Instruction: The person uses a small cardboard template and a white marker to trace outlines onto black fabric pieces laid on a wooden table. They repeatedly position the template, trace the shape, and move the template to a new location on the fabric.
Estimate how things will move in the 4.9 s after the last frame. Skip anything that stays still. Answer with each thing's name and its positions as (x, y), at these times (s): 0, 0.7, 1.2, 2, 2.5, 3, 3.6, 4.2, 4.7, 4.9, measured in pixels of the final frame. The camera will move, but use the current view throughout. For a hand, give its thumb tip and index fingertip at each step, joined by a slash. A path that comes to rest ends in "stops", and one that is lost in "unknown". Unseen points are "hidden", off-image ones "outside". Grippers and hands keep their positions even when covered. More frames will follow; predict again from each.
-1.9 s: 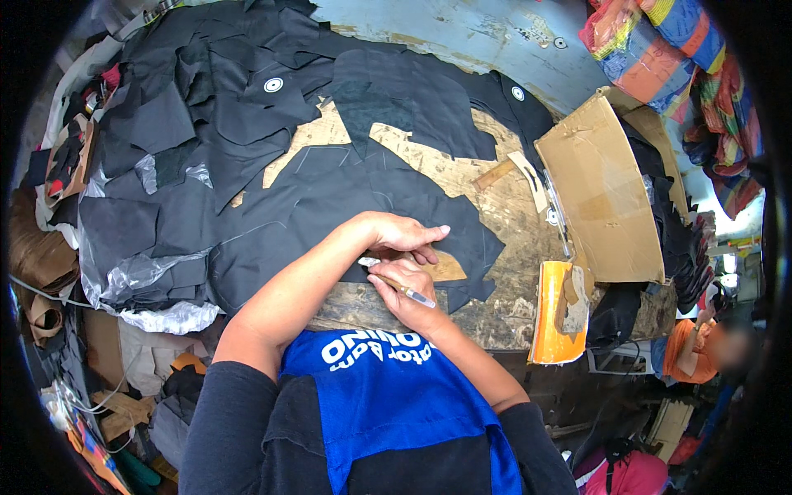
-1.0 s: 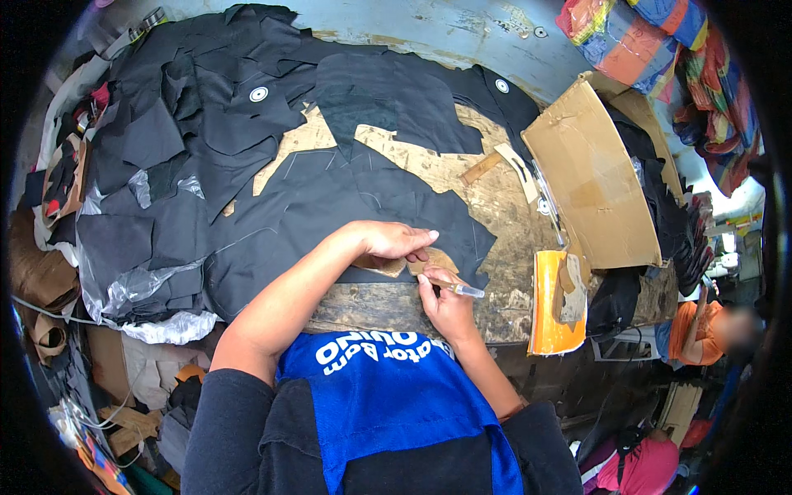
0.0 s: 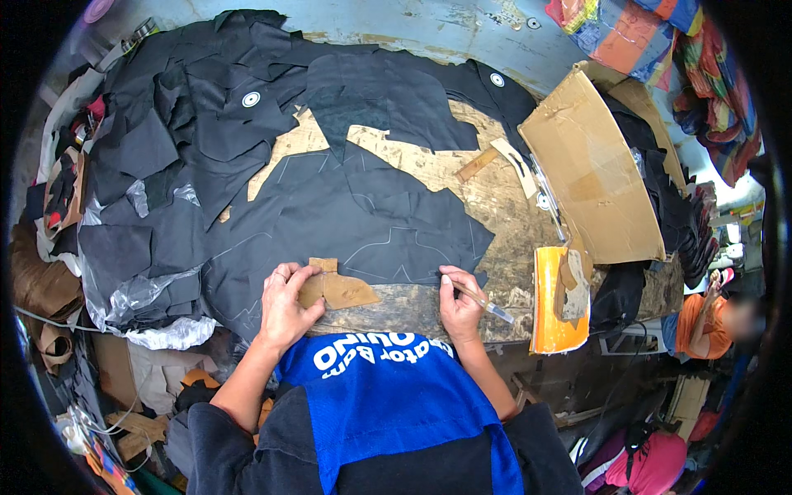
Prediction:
white marker pen: (480, 302) (489, 289) (428, 237) (302, 245) (314, 200) (351, 186) (414, 222) (314, 241) (307, 281) (329, 256)
curved cardboard template with tab: (332, 288) (323, 243) (323, 244) (329, 238) (321, 249) (323, 240) (320, 241) (323, 245) stops
left hand: (320, 302)/(312, 271) (384, 297)/(353, 248) (387, 294)/(351, 246) (382, 284)/(357, 242) (391, 294)/(357, 251) (389, 294)/(352, 245) (374, 266)/(350, 241) (341, 200)/(341, 227) (337, 201)/(334, 215) (336, 201)/(332, 216)
right hand: (444, 277)/(447, 276) (457, 273)/(461, 270) (378, 238)/(374, 231) (285, 266)/(297, 265) (294, 218)/(299, 215) (323, 202)/(328, 203) (380, 220)/(384, 222) (301, 275)/(305, 270) (290, 288)/(295, 280) (323, 270)/(327, 269)

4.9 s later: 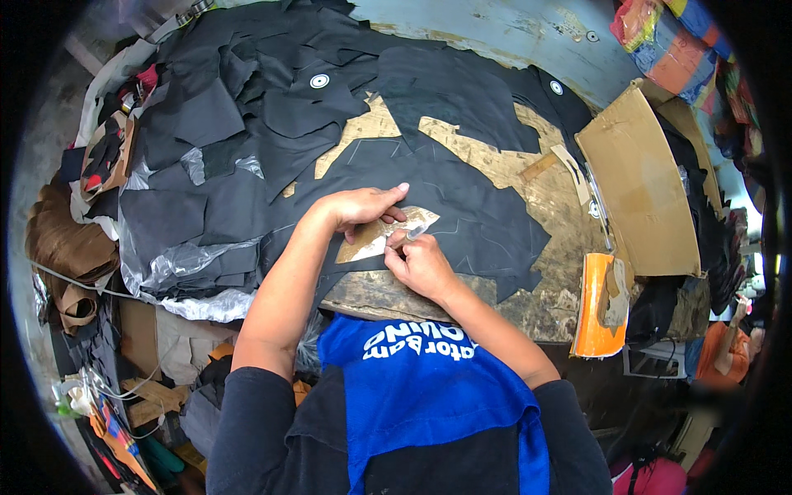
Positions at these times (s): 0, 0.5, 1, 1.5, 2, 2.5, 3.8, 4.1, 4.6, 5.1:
white marker pen: (395, 240) (416, 232) (456, 239) (466, 240) (567, 285) (499, 342) (507, 277) (520, 281) (612, 282) (607, 296)
curved cardboard template with tab: (384, 234) (382, 233) (365, 277) (366, 277) (360, 277) (434, 299) hidden hidden hidden hidden
black fabric piece with two traced outlines: (433, 235) (433, 235) (433, 235) (433, 235) (433, 235) (433, 235) (434, 226) (432, 229) (430, 199) (414, 200)
left hand: (407, 187)/(397, 203) (405, 191)/(398, 206) (384, 311)/(385, 296) (386, 310)/(386, 296) (357, 289)/(348, 253) (418, 308)/(414, 278) (347, 224)/(351, 207) (345, 222)/(348, 205) (302, 204)/(311, 177) (258, 218)/(264, 189)
right hand: (387, 253)/(391, 253) (399, 236)/(403, 234) (421, 234)/(425, 230) (426, 233)/(429, 228) (540, 247)/(535, 239) (467, 312)/(472, 295) (498, 262)/(511, 259) (501, 259)/(515, 258) (583, 232)/(586, 221) (580, 240)/(571, 227)

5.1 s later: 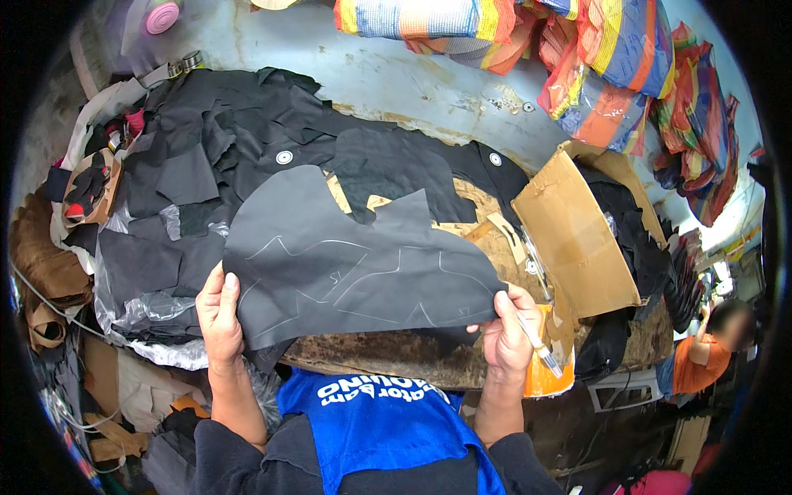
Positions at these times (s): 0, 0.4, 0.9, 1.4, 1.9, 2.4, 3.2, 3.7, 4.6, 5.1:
white marker pen: (532, 337) (530, 342) (534, 341) (548, 337) (548, 341) (541, 340) (479, 337) (454, 292) (660, 243) (619, 266)
black fabric piece with two traced outlines: (356, 270) (350, 273) (362, 276) (387, 275) (395, 275) (394, 280) (396, 292) (411, 296) (623, 216) hidden
large black fabric piece with several outlines: (324, 247) (324, 247) (324, 247) (324, 247) (324, 247) (324, 247) (324, 247) (324, 247) (324, 247) (358, 266)
left hand: (231, 277)/(236, 254) (226, 279)/(231, 257) (238, 275)/(242, 250) (275, 268)/(282, 242) (292, 277)/(296, 247) (297, 278)/(302, 255) (329, 323)/(333, 294) (333, 322)/(329, 305) (337, 319)/(327, 294) (355, 301)/(345, 272)
right hand: (502, 294)/(494, 284) (497, 298)/(483, 286) (509, 298)/(499, 287) (533, 296)/(526, 286) (531, 301)/(526, 292) (522, 306)/(518, 297) (413, 297)/(435, 277) (450, 286)/(466, 269) (669, 212)/(680, 213) unknown

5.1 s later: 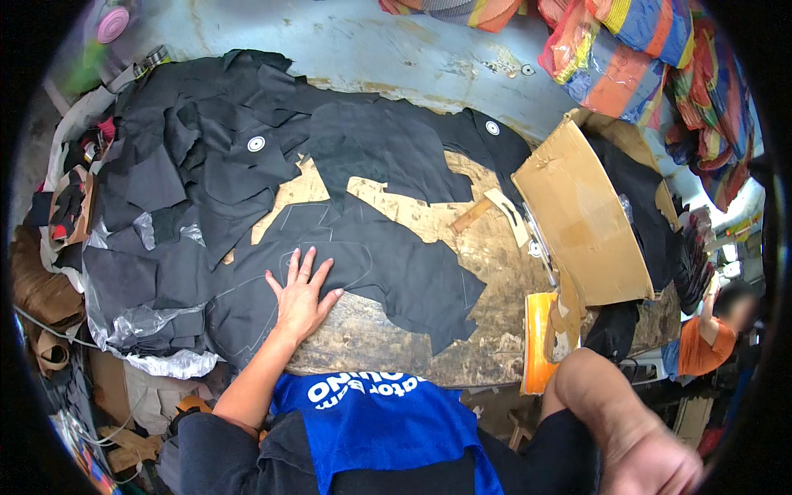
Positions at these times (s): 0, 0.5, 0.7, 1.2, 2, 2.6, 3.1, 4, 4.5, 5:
white marker pen: (635, 261) (564, 296) (527, 311) (474, 223) (384, 269) (411, 283) (423, 276) (409, 250) (368, 259) (377, 246)
large black fabric piece with several outlines: (340, 257) (341, 251) (338, 253) (330, 272) (316, 274) stops
rectangular cardboard strip template: (470, 215) (470, 215) (470, 215) (479, 213) (365, 270) stops
left hand: (340, 295)/(328, 264) (304, 274)/(273, 240) (287, 277)/(262, 253) (242, 308)/(231, 266) (392, 327)/(387, 290) (404, 328)/(380, 281) (404, 325)/(379, 279) (411, 329)/(386, 281) (408, 327)/(393, 285) (409, 328)/(388, 281)

